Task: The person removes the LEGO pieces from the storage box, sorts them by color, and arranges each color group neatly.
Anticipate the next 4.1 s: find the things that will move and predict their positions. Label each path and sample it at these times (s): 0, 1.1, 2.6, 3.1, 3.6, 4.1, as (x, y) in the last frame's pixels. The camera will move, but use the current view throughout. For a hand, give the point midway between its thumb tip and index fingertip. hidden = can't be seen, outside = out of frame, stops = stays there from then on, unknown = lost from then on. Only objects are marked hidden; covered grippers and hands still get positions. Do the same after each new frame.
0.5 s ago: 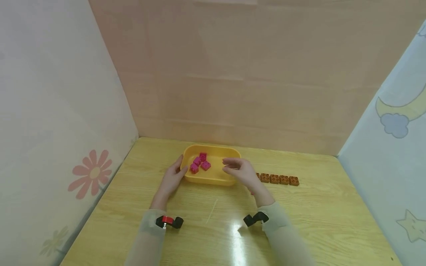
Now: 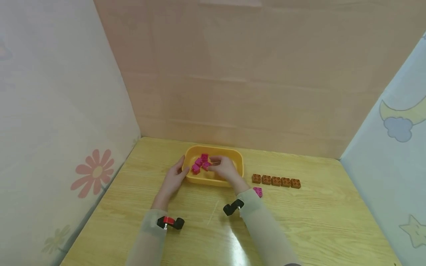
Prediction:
pink LEGO brick: (206, 166) (206, 166) (206, 166) (206, 165) (212, 163) (218, 160)
right hand: (210, 165) (210, 169) (210, 169) (210, 168) (214, 165) (222, 161)

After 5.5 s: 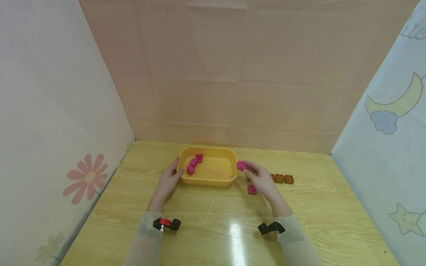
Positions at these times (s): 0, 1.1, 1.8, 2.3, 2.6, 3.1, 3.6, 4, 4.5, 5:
pink LEGO brick: (241, 166) (265, 188) (263, 190) stops
right hand: (246, 166) (271, 190) (269, 192) (269, 192) (269, 193) (269, 193) (270, 192) (272, 191) (274, 188) (266, 186)

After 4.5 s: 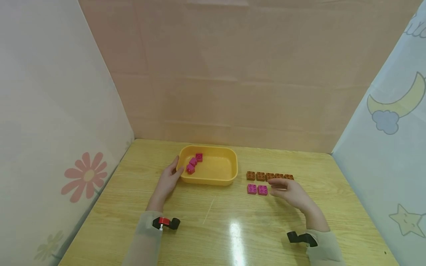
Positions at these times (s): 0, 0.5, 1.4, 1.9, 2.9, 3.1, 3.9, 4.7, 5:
right hand: (274, 188) (266, 186) (207, 171) (191, 168) (190, 170) (190, 170) (191, 171) (194, 170) (197, 169)

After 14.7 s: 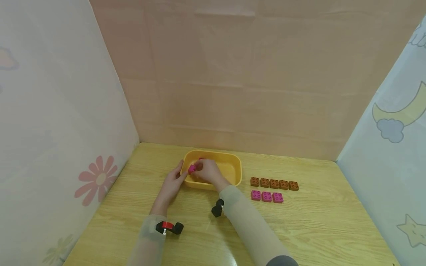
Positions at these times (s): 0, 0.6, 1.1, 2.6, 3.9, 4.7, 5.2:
pink LEGO brick: (192, 169) (192, 169) (193, 167) (234, 166) (285, 193) (288, 197) (288, 198)
right hand: (194, 173) (193, 173) (194, 170) (238, 167) (290, 194) (292, 198) (293, 199)

